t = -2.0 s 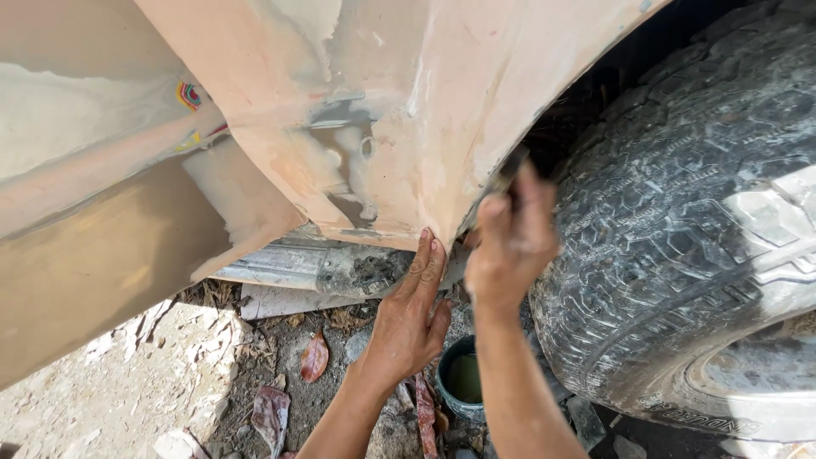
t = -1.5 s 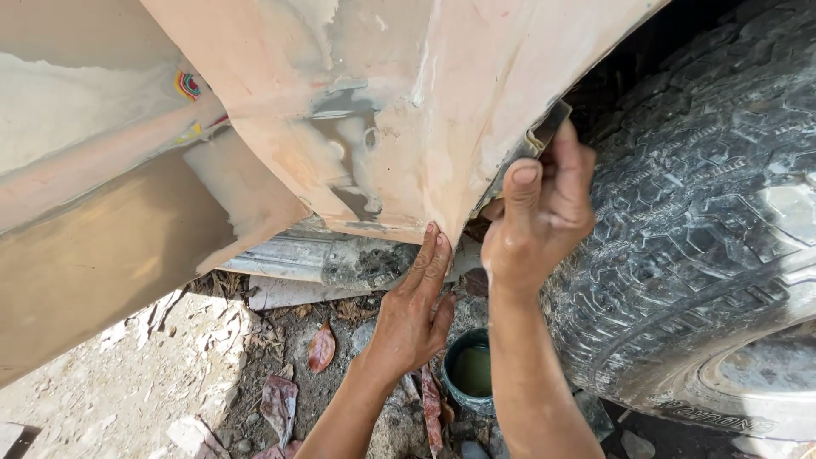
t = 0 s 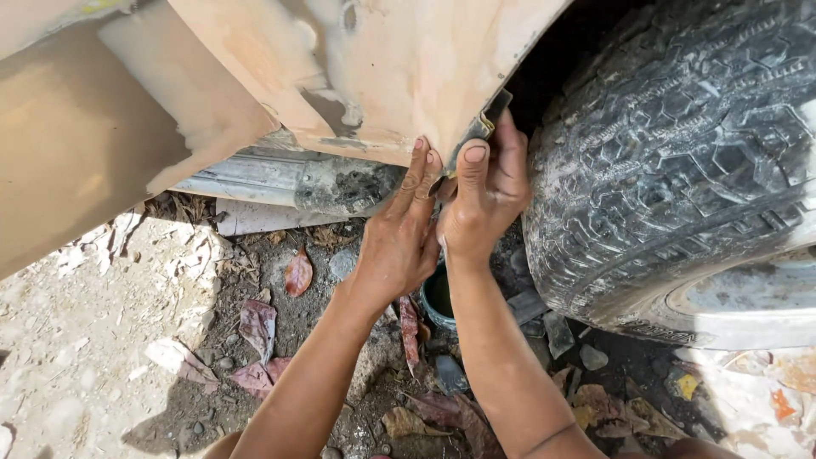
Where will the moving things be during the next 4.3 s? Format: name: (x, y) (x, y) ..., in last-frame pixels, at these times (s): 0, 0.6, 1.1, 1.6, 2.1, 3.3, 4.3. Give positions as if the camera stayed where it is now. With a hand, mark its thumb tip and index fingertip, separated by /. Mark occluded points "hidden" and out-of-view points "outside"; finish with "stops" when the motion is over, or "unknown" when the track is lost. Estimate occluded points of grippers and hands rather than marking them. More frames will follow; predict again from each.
sandpaper-wrapped sanding block: (479, 130) (532, 63) (554, 43) (501, 105) (498, 104) (562, 123) (538, 103)
left hand: (430, 219)/(436, 151) (437, 224)/(439, 149) (443, 229)/(445, 156) (434, 237)/(439, 170) (426, 235)/(431, 171) (518, 145)/(514, 58) outside
right hand: (471, 147)/(497, 106) (525, 93)/(543, 37) (544, 65)/(564, 8) (477, 127)/(516, 80) (484, 129)/(510, 79) (569, 127)/(578, 102) (537, 122)/(539, 81)

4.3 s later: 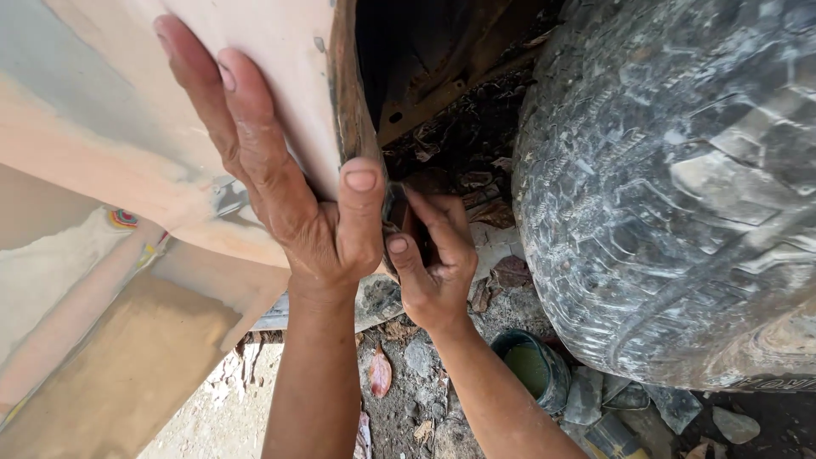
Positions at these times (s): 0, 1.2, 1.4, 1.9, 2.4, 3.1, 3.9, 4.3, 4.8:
sandpaper-wrapped sanding block: (396, 217) (385, 213) (427, 208) (358, 336) (384, 341) (459, 341) hidden hidden (455, 315)
dark teal water cup: (527, 371) (527, 371) (527, 371) (527, 371) (527, 371) (484, 351) (457, 368) (460, 349) (448, 368)
left hand: (379, 145)/(259, 69) (379, 267)/(314, 218) (387, 299)/(394, 291) (345, 378)/(335, 318) (377, 355)/(382, 318) (460, 340)/(469, 333) (518, 336)/(511, 326) (507, 334)/(499, 318) (453, 329)/(456, 322)
right hand: (391, 241)/(401, 191) (387, 227)/(392, 189) (427, 217)/(434, 182) (366, 345)/(378, 322) (400, 350)/(396, 329) (484, 325)/(487, 304) (451, 344)/(450, 323) (468, 310)/(478, 293) (471, 303)/(477, 289)

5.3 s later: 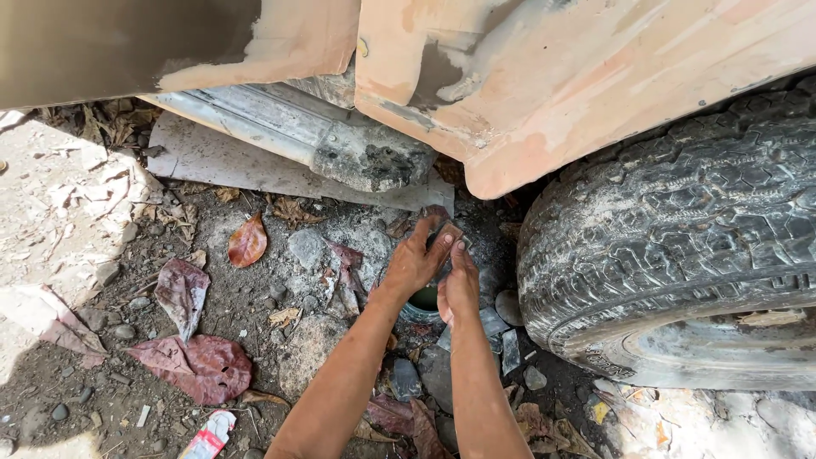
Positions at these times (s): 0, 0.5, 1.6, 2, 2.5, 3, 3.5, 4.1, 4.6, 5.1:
sandpaper-wrapped sanding block: (445, 237) (466, 242) (472, 242) (473, 234) (472, 231) (466, 228) (430, 200) (434, 175) (437, 178) (446, 201)
left hand: (450, 238)/(438, 227) (455, 242)/(452, 219) (460, 254)/(453, 243) (460, 246)/(461, 228) (461, 249)/(462, 239) (463, 249)/(451, 237) (426, 203)/(425, 195) (427, 176)/(435, 173) (422, 185)/(439, 179) (420, 184)/(420, 174)
right hand: (460, 241)/(448, 238) (478, 236)/(470, 231) (489, 239)/(482, 219) (484, 242)/(480, 224) (477, 245)/(476, 224) (469, 252)/(474, 222) (516, 160)/(534, 143) (479, 147)/(521, 149) (473, 151)/(508, 146) (478, 153)/(511, 138)

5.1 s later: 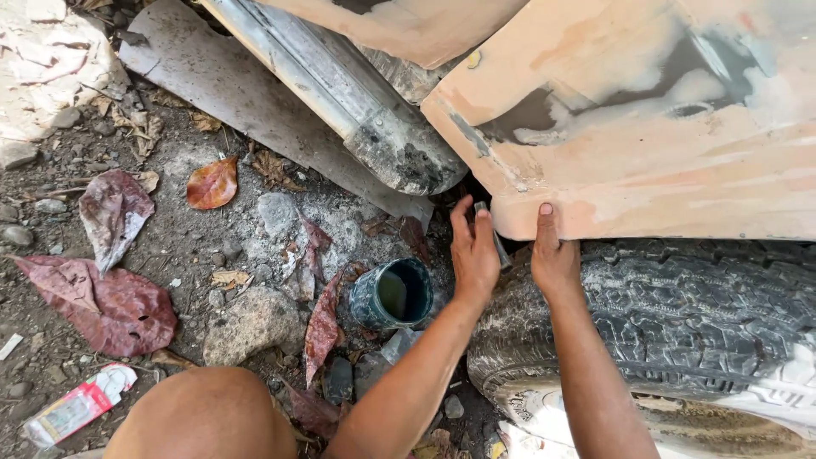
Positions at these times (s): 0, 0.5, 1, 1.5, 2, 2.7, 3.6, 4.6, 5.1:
sandpaper-wrapped sanding block: (492, 235) (501, 244) (483, 220) (500, 244) (488, 223) (488, 222) (493, 228) (488, 207) (464, 211)
left hand: (480, 212)/(471, 200) (481, 224)/(490, 227) (467, 201)/(471, 206) (483, 216)/(481, 219) (468, 200)/(471, 203) (467, 200)/(475, 207) (476, 209)/(484, 210) (475, 178)/(474, 183) (438, 178)/(450, 187)
right hand: (545, 208)/(558, 203) (540, 206)/(554, 197) (541, 206)/(553, 196) (539, 205)/(554, 197) (543, 205)/(553, 203) (542, 204)/(555, 203) (540, 198)/(553, 196) (537, 193)/(549, 196) (547, 200)/(555, 207)

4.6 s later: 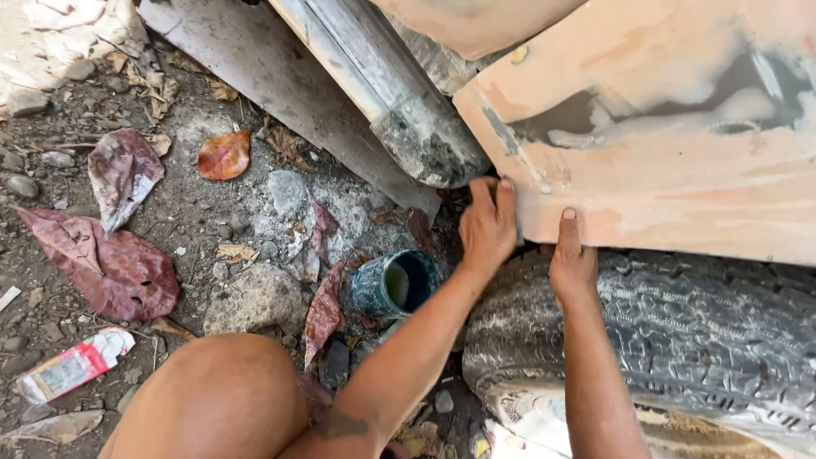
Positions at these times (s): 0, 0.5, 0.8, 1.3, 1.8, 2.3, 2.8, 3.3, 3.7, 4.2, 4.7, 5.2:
sandpaper-wrapped sanding block: (513, 214) (487, 216) (514, 252) (513, 236) (513, 234) (522, 246) (508, 231) (514, 242) (520, 247) (529, 242) (504, 233) (498, 216)
left hand: (505, 184)/(500, 189) (466, 180)/(475, 191) (501, 224)/(505, 220) (502, 203)/(502, 208) (505, 201)/(502, 206) (512, 213)/(511, 220) (497, 202)/(498, 210) (504, 212)/(506, 219) (511, 210)/(513, 213) (531, 212)/(524, 213) (503, 200)/(499, 206) (496, 217)/(492, 206)
right hand: (564, 206)/(570, 210) (571, 214)/(573, 221) (567, 209)/(568, 215) (567, 213)/(573, 215) (561, 208)/(567, 220) (565, 209)/(570, 220) (566, 213)/(565, 222) (565, 216)/(569, 219) (564, 228)/(574, 225) (566, 225)/(576, 222) (561, 212)/(563, 214) (563, 217)/(536, 260)

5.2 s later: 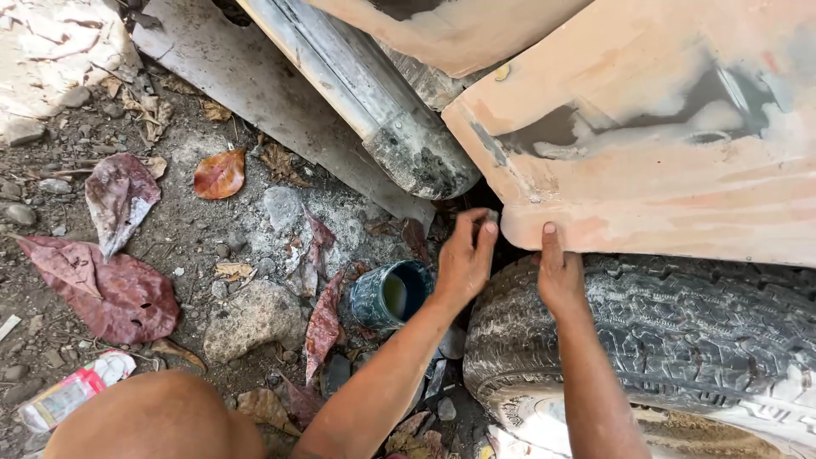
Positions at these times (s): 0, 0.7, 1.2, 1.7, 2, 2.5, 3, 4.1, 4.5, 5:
left hand: (488, 224)/(485, 213) (501, 236)/(493, 220) (496, 217)/(500, 207) (488, 221)/(493, 202) (502, 220)/(494, 202) (486, 217)/(495, 212) (486, 227)/(486, 213) (487, 211)/(490, 205) (487, 211)/(495, 210) (490, 218)/(496, 217)
right hand: (553, 223)/(529, 263) (548, 234)/(550, 232) (551, 240)/(563, 234) (551, 237)/(559, 236) (548, 233)/(555, 232) (543, 234)/(552, 228) (542, 234)/(552, 231) (544, 230)/(554, 230) stops

